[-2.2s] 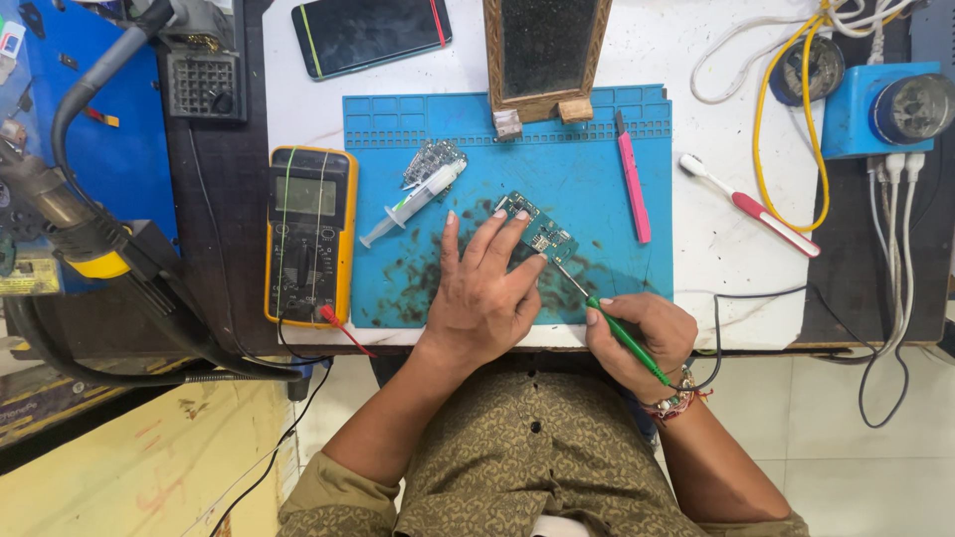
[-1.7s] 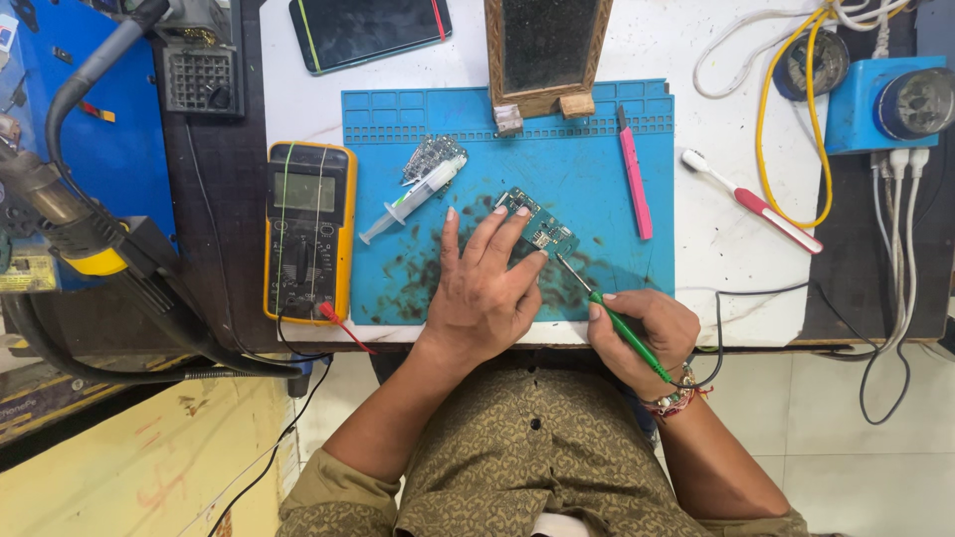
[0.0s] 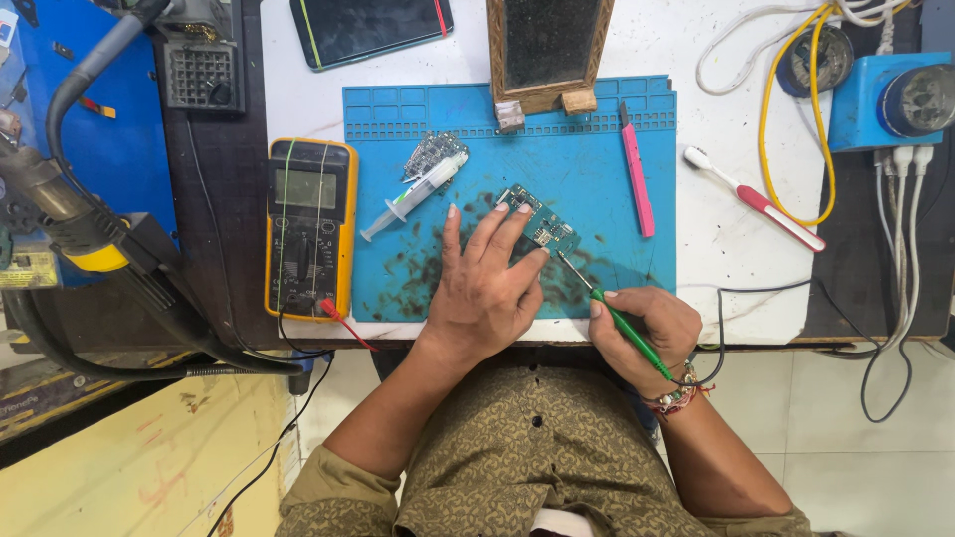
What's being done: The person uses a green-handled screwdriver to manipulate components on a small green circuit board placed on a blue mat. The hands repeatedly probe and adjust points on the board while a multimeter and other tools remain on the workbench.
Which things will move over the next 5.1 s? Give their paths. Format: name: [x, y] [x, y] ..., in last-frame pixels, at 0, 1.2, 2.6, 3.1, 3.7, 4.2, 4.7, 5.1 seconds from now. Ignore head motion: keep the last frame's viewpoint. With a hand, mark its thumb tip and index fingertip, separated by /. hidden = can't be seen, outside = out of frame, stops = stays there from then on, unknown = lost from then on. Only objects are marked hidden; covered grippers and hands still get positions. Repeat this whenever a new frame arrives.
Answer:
green-handled screwdriver-like tool: [613, 313] [614, 314] [615, 312] [614, 311] [616, 314] [619, 313] [634, 306] [630, 303]
small green circuit board: [536, 218] [535, 219] [536, 220] [536, 219] [536, 219] [535, 220] [539, 236] [550, 262]
right hand: [598, 301]/[613, 299] [598, 303]/[613, 300] [599, 300]/[615, 297] [599, 300]/[615, 296] [601, 301]/[614, 298] [605, 298]/[620, 295] [623, 296]/[636, 285] [616, 293]/[626, 284]

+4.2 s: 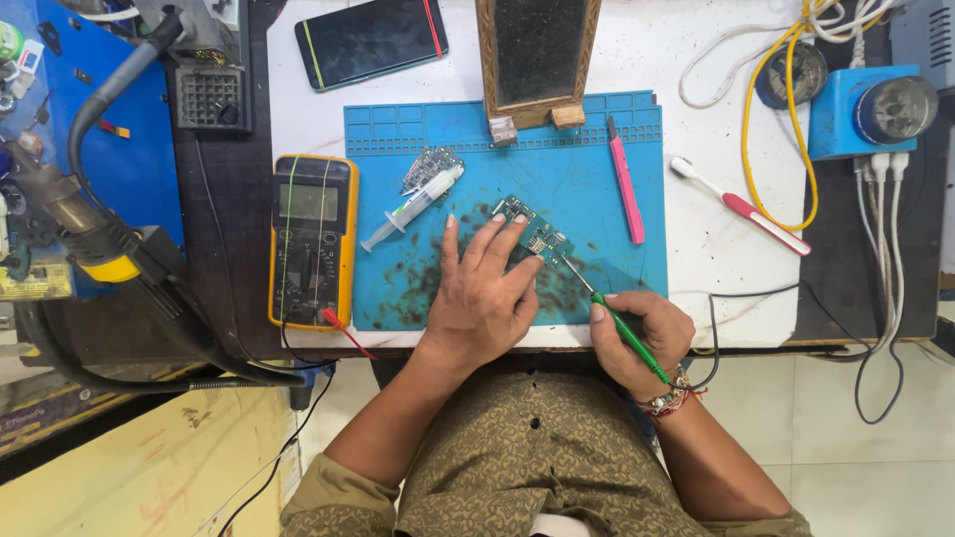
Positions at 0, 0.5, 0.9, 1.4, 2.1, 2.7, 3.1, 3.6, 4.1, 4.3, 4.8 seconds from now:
small green circuit board: [531, 228] [535, 243] [546, 268] [543, 270] [542, 271] [543, 270] [542, 269] [544, 270] [541, 245] stops
left hand: [531, 284]/[536, 258] [529, 274]/[535, 216] [555, 289]/[534, 239] [550, 295]/[538, 264] [549, 292]/[538, 267] [549, 291]/[538, 266] [549, 291]/[537, 266] [550, 294]/[541, 253] [530, 287]/[543, 244] [534, 293]/[544, 261] [536, 293]/[545, 264]

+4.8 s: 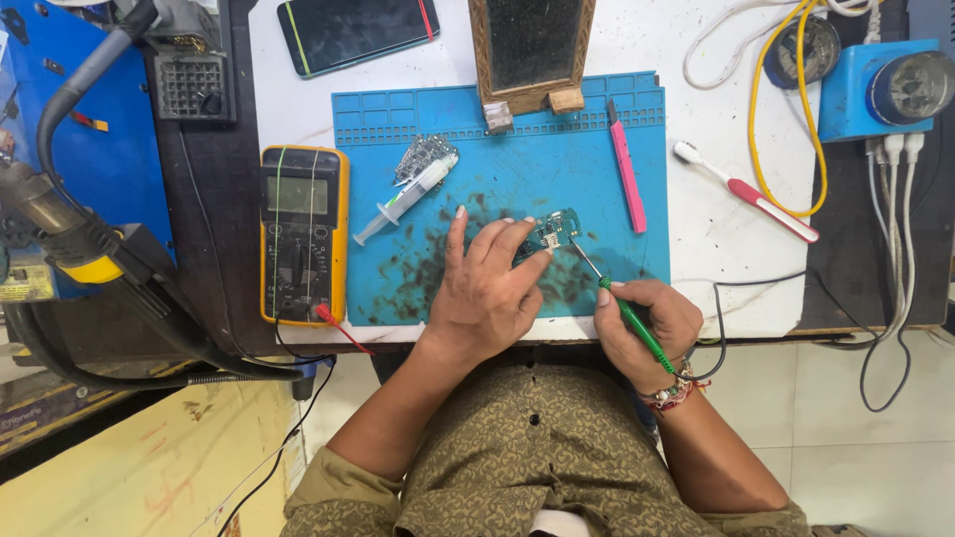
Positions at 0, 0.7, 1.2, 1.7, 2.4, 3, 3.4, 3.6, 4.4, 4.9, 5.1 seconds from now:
left hand: [534, 285]/[543, 255] [532, 285]/[543, 253] [533, 284]/[542, 254] [533, 285]/[544, 254] [533, 285]/[542, 253] [531, 285]/[542, 254] [531, 284]/[542, 253] [532, 284]/[541, 253] [531, 284]/[542, 254] [537, 276]/[537, 230] [542, 268]/[537, 213]

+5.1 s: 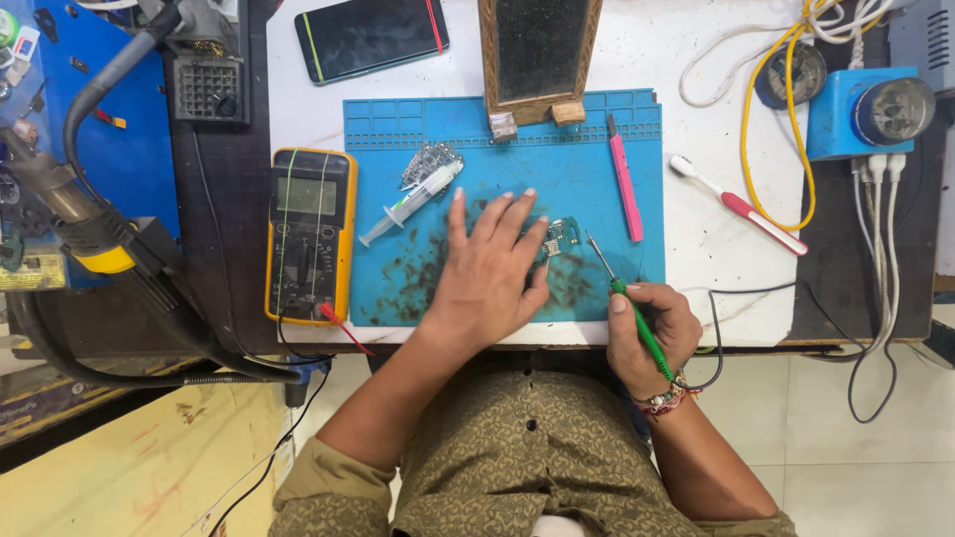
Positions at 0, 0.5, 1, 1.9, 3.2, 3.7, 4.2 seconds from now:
green-handled screwdriver-like tool: [631, 307] [621, 320] [613, 327] stops
small green circuit board: [548, 242] [542, 229] stops
left hand: [542, 274]/[538, 220] [526, 269]/[549, 224] [539, 293]/[543, 267] stops
right hand: [621, 295]/[634, 289] [610, 303]/[620, 303] [599, 310]/[612, 309] stops

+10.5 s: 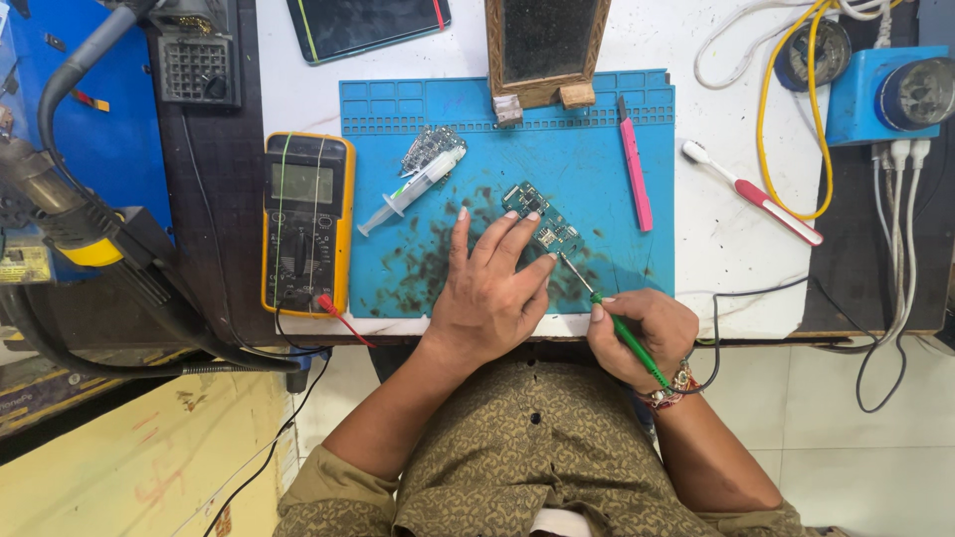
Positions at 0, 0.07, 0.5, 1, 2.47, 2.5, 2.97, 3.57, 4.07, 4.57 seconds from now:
green-handled screwdriver-like tool: [612, 318] [612, 318] [613, 318] [615, 319] [619, 317] [621, 315] [631, 301] [627, 289] [644, 294] [630, 303]
left hand: [544, 287]/[547, 259] [544, 287]/[547, 258] [544, 286]/[547, 257] [544, 287]/[547, 258] [543, 287]/[547, 260] [543, 287]/[547, 260] [543, 289]/[548, 260] [544, 280]/[530, 237] [573, 275]/[528, 196] [542, 270]/[535, 220]
right hand: [601, 302]/[613, 303] [600, 302]/[614, 302] [601, 302]/[614, 303] [600, 301]/[614, 303] [608, 300]/[619, 301] [609, 300]/[620, 301] [619, 288]/[630, 287] [607, 283]/[608, 258] [617, 303]/[629, 265] [621, 297]/[633, 283]

